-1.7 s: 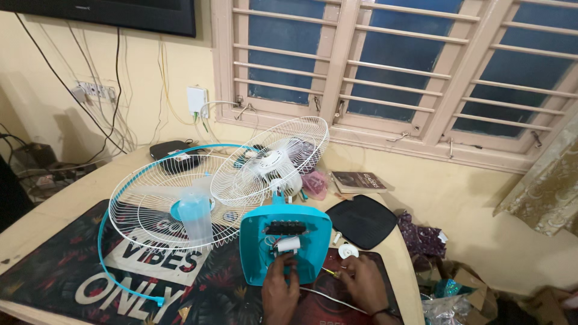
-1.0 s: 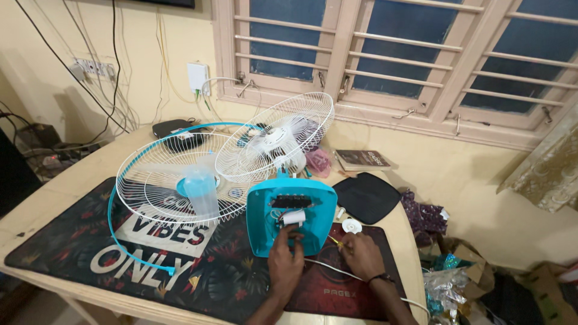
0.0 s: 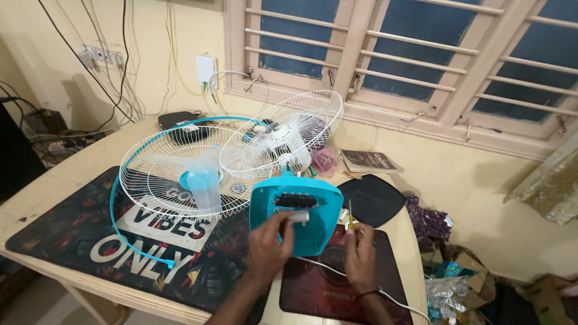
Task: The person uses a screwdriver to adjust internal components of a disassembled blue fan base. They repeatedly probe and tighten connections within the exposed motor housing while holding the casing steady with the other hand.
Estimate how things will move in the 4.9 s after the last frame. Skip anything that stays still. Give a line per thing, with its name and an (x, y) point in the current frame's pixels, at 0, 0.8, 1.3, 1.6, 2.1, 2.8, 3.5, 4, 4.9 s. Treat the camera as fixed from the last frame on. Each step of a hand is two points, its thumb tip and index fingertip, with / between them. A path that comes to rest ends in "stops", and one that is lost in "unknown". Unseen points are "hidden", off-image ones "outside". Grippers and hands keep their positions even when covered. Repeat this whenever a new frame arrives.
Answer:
yellow-handled screwdriver: (350, 222) (347, 224) (334, 234) (332, 232) (328, 237) (328, 233) (322, 219) (325, 215) (325, 210)
left hand: (289, 222)/(291, 213) (312, 196)/(310, 177) (307, 197)/(304, 173) (313, 210)/(305, 168) (309, 211)/(300, 182) (309, 213)/(300, 179) (311, 210)/(301, 178) (312, 204)/(305, 174) (313, 202)/(307, 172)
right hand: (350, 230)/(353, 228) (343, 233)/(346, 229) (333, 244)/(338, 235) (331, 241)/(333, 228) (326, 243)/(329, 224) (327, 239)/(328, 220) (326, 237)/(325, 217) (327, 227)/(326, 209) (326, 226)/(327, 210)

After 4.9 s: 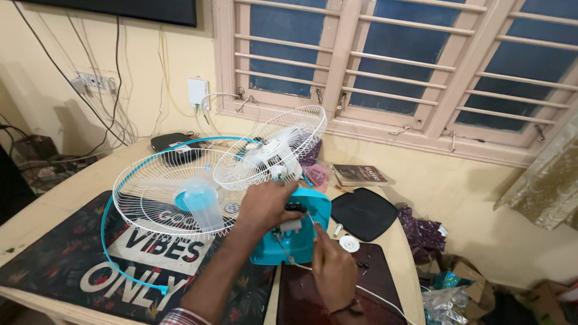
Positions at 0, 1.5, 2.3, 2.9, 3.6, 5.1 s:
yellow-handled screwdriver: (314, 225) (314, 225) (321, 238) (317, 233) (312, 222) (320, 235)
right hand: (316, 240)/(316, 224) (316, 244)/(317, 221) (316, 239)/(317, 224) (318, 234)/(309, 236) (315, 241)/(314, 222) (325, 243)/(313, 235)

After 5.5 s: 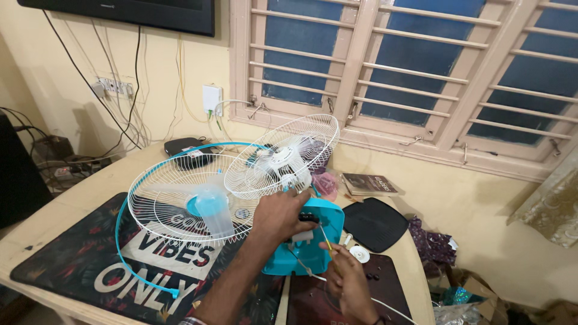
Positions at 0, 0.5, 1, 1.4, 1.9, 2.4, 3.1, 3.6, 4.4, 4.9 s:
yellow-handled screwdriver: (329, 245) (328, 243) (329, 244) (330, 245) (331, 243) (331, 241) (325, 233) (330, 243) stops
right hand: (333, 252)/(321, 246) (333, 251)/(321, 244) (336, 251)/(321, 244) (336, 249)/(321, 243) (333, 247)/(322, 242) (331, 245)/(326, 238) (327, 252)/(331, 231) (332, 249)/(324, 241) (338, 250)/(321, 245) (337, 250)/(319, 245)

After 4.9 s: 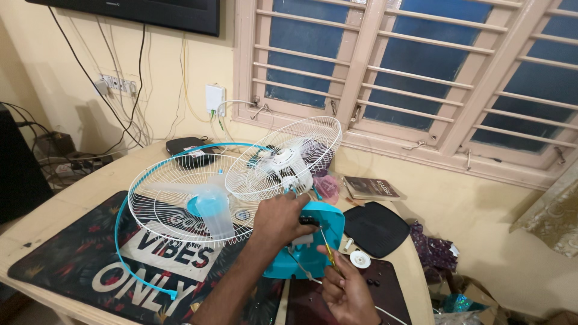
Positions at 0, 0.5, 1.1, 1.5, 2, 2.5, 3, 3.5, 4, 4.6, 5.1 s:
right hand: (338, 256)/(319, 250) (338, 255)/(321, 249) (334, 252)/(323, 249) (334, 251)/(333, 244) (331, 257)/(334, 239) (341, 255)/(324, 253) (336, 253)/(319, 252) stops

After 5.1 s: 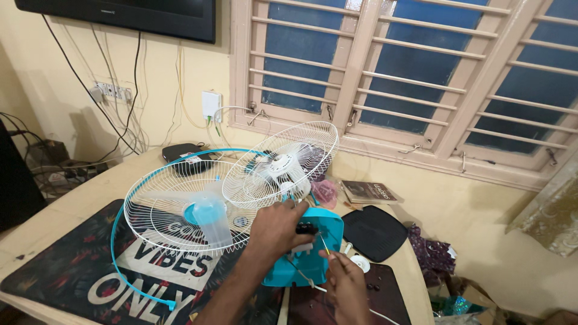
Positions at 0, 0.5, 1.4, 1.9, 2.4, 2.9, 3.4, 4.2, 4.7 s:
right hand: (331, 258)/(320, 255) (330, 257)/(332, 247) (340, 263)/(322, 256) (337, 258)/(319, 253) (337, 259)/(320, 253) (335, 258)/(322, 253) (329, 258)/(328, 247) stops

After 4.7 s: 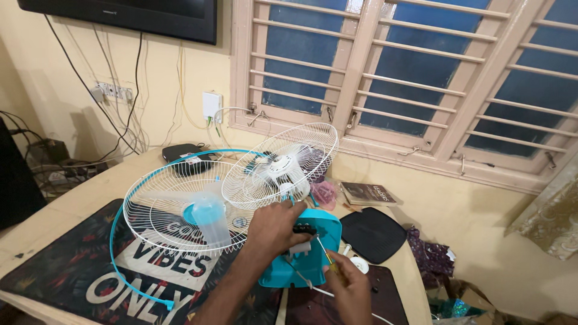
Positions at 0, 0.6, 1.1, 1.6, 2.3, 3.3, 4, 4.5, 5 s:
right hand: (324, 266)/(327, 249) (328, 264)/(317, 258) (330, 263)/(318, 257) (331, 259)/(317, 257) (331, 260)/(315, 256) (325, 262)/(330, 245) (335, 266)/(324, 252) (333, 263)/(322, 249) (325, 262)/(321, 245)

